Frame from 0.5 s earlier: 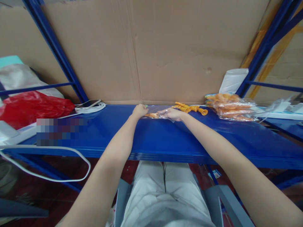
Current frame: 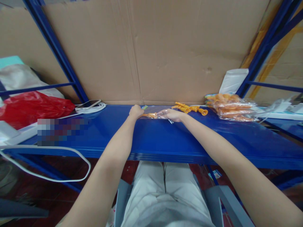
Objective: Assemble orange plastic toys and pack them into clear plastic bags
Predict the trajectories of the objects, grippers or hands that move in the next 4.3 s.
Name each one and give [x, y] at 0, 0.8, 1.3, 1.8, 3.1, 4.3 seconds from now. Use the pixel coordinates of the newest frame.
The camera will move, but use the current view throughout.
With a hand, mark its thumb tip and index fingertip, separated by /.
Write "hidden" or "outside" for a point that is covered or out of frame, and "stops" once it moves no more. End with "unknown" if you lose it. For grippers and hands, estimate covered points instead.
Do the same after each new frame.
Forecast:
left hand: [142, 111]/[141, 112] [144, 107]/[143, 110] [150, 108]/[148, 111] [153, 109]/[151, 114] [154, 110]/[153, 112] [153, 111]/[153, 112]
right hand: [158, 119]/[153, 116] [160, 118]/[154, 116] [159, 118]/[154, 118] [159, 118]/[153, 117] [163, 116]/[158, 112] [198, 108]/[203, 106]

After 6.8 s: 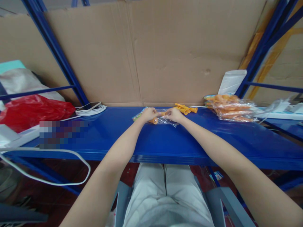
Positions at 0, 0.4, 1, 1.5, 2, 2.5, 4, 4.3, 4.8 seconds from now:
left hand: [160, 113]/[156, 115] [161, 113]/[156, 116] [158, 113]/[156, 114] [157, 113]/[156, 114] [157, 113]/[156, 114] [157, 113]/[157, 114] [158, 111]/[160, 111] stops
right hand: [162, 117]/[165, 116] [164, 116]/[164, 116] [165, 118]/[160, 116] [166, 118]/[162, 118] [165, 119]/[161, 118] [165, 119]/[159, 117] [162, 120]/[159, 120] [165, 118]/[162, 119] [192, 108]/[190, 106]

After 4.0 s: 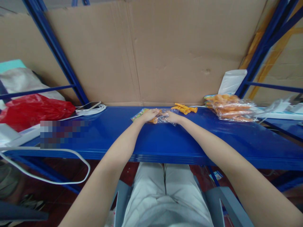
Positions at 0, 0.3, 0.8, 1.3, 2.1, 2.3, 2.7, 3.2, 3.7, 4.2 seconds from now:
orange plastic toy: [152, 120] [151, 121] [151, 121] [149, 120] [147, 120] stops
orange plastic toy: [191, 109] [191, 109] [190, 109] [192, 110] [191, 110] [191, 110] [191, 110] [192, 102] [188, 106] [187, 108]
left hand: [157, 111]/[159, 111] [158, 112]/[159, 110] [157, 111]/[159, 110] [157, 113]/[157, 109] [155, 112]/[155, 109] stops
right hand: [162, 119]/[158, 120] [165, 117]/[162, 119] [192, 107]/[190, 106] [192, 112]/[193, 108] unknown

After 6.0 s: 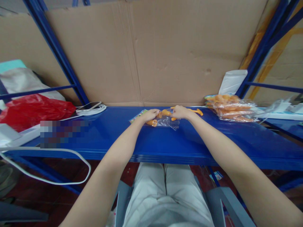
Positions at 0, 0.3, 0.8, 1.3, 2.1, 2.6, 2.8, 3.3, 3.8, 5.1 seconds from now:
orange plastic toy: [159, 115] [159, 115] [158, 116] [159, 117] [155, 119] [154, 119] hidden hidden hidden hidden
orange plastic toy: [169, 114] [169, 114] [169, 116] [169, 116] [163, 118] [163, 118] [162, 118] [162, 116] stops
left hand: [158, 111]/[161, 113] [158, 111]/[159, 114] [159, 110]/[157, 115] [159, 112]/[160, 113] [160, 112]/[162, 113] [159, 111]/[161, 113] [158, 111]/[160, 112] [158, 111]/[159, 112] [158, 111]/[160, 112] [154, 114]/[155, 116]
right hand: [172, 116]/[173, 118] [170, 116]/[173, 120] [170, 119]/[171, 122] [171, 118]/[173, 122] [162, 116]/[165, 119] [168, 125]/[167, 117] [165, 123]/[165, 116] [162, 122]/[164, 116] [162, 120]/[161, 117] [161, 112]/[164, 119]

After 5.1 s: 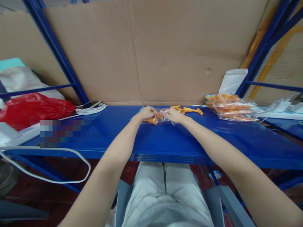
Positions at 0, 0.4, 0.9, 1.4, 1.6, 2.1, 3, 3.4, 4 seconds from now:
orange plastic toy: [151, 120] [152, 120] [153, 119] stops
right hand: [161, 111]/[163, 118] [161, 117]/[159, 122] [162, 116]/[157, 117] [160, 117]/[158, 118] [158, 119]/[157, 118] [160, 117]/[158, 119] [160, 116]/[160, 119] [160, 119]/[158, 120] [164, 118]/[160, 118]

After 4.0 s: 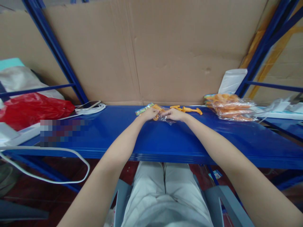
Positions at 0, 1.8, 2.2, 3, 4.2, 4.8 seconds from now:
orange plastic toy: [193, 110] hidden [183, 111] [168, 114] [164, 115] [163, 116]
left hand: [158, 110]/[157, 116] [157, 110]/[155, 117] [157, 110]/[155, 117] [158, 110]/[159, 115] [155, 109]/[157, 109] [157, 108]/[159, 109]

